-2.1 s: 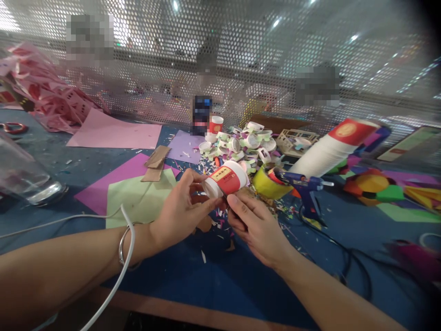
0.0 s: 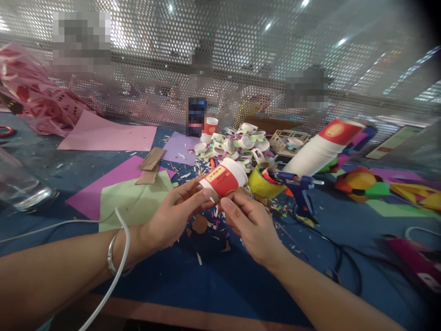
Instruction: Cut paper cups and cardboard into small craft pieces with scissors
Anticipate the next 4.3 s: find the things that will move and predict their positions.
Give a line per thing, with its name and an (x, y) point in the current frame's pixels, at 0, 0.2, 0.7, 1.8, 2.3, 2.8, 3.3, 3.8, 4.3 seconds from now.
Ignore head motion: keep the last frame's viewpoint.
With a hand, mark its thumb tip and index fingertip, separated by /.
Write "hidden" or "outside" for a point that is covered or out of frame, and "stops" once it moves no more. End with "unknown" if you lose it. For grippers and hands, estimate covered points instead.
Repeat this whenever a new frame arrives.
left hand: (213, 189)/(215, 181) (213, 189)/(215, 185) (212, 191)/(215, 173) (213, 190)/(215, 178) (216, 193)/(217, 169) (215, 198)/(213, 171) (211, 189)/(204, 185) (214, 200)/(208, 188) (208, 185)/(208, 181)
right hand: (223, 199)/(223, 215) (223, 198)/(223, 214) (224, 200)/(224, 216) (223, 200)/(223, 217) (224, 204)/(227, 221) (226, 205)/(227, 221) (226, 204)/(228, 222) (224, 210)/(226, 225) (223, 207)/(223, 219)

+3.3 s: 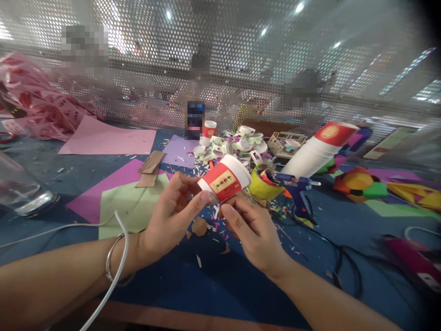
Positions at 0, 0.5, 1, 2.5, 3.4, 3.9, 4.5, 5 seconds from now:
left hand: (209, 191)/(202, 187) (212, 202)/(207, 190) (206, 187)/(206, 183) (211, 213)/(209, 187) (213, 204)/(206, 190) (212, 213)/(208, 188) (206, 198)/(206, 187) (211, 208)/(207, 190)
right hand: (224, 206)/(226, 223) (223, 212)/(224, 226) (221, 208)/(222, 221) (223, 214)/(225, 231) stops

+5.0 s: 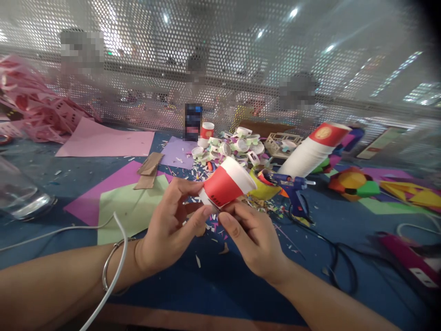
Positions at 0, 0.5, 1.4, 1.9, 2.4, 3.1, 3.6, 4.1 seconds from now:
red and white paper cup: (227, 184) (228, 181) (225, 182) (225, 183) (222, 183) (221, 182) (220, 181) (215, 180)
left hand: (209, 208)/(206, 191) (205, 196)/(207, 182) (204, 196)/(204, 187) (211, 202)/(206, 192) (212, 201)/(203, 192) (211, 201)/(205, 192) (210, 200)/(205, 186) (213, 200)/(202, 194)

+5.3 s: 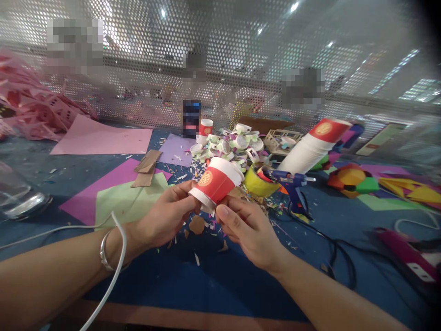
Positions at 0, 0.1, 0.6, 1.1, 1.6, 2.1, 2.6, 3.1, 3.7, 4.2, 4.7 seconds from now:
dark red-handled scissors: (214, 211) (214, 211) (213, 209) hidden hidden hidden (215, 205) (218, 200) (216, 203) hidden hidden
left hand: (210, 199)/(212, 193) (210, 198)/(214, 190) (211, 195)/(208, 196) (207, 193)/(205, 194) (201, 193)/(201, 194) (203, 193)/(200, 199) (202, 204)/(204, 201) (208, 197)/(211, 189) (210, 200)/(213, 189) (211, 202)/(207, 190) (213, 204)/(203, 193)

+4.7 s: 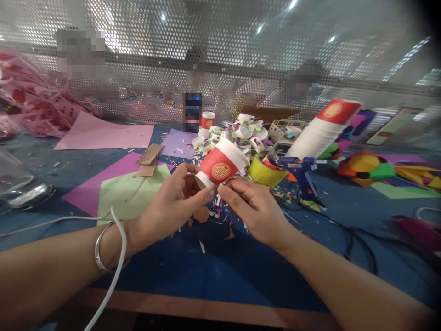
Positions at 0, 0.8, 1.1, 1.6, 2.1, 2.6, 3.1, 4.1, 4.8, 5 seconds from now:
red and white paper cup: (222, 165) (223, 164) (222, 163) (221, 163) (218, 164) (220, 166) (218, 166) (224, 169) (219, 178) (217, 178)
round white paper cup base: hidden hidden hidden hidden hidden hidden hidden (203, 183) (202, 204) (194, 215)
dark red-handled scissors: hidden hidden hidden hidden hidden (224, 185) (225, 183) (229, 167) stops
left hand: (218, 186)/(207, 177) (213, 181)/(209, 175) (213, 182)/(208, 177) (213, 181)/(210, 177) (212, 183)/(209, 179) (215, 185)/(211, 180) (215, 186)/(210, 182) (204, 181)/(213, 160) (204, 186)/(217, 175) (206, 191)/(218, 178)
right hand: (218, 190)/(232, 209) (219, 189)/(232, 208) (220, 189)/(231, 208) (219, 190)/(231, 208) (219, 190)/(230, 208) (219, 192)/(230, 207) (220, 195)/(230, 208) (229, 177)/(230, 188) (231, 175)/(232, 184) (232, 176)/(231, 185)

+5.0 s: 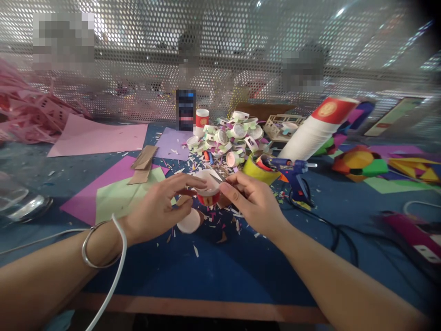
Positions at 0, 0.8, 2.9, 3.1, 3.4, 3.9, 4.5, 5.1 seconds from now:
red and white paper cup: (207, 188) (202, 170) hidden (332, 109) (312, 122) (312, 120) stops
dark red-handled scissors: (218, 179) (216, 208) (220, 212) stops
stack of paper cups: (314, 131) (314, 131) (314, 131) (314, 131) (303, 143) (300, 138) (296, 130) (296, 130)
left hand: (196, 200)/(209, 187) (183, 171)/(183, 173) (202, 190)/(200, 194) (200, 186)/(199, 189) (199, 184)/(197, 187) (199, 185)/(197, 188) (199, 188)/(201, 189) (199, 192)/(203, 192)
right hand: (221, 187)/(222, 192) (210, 212)/(212, 203) unknown

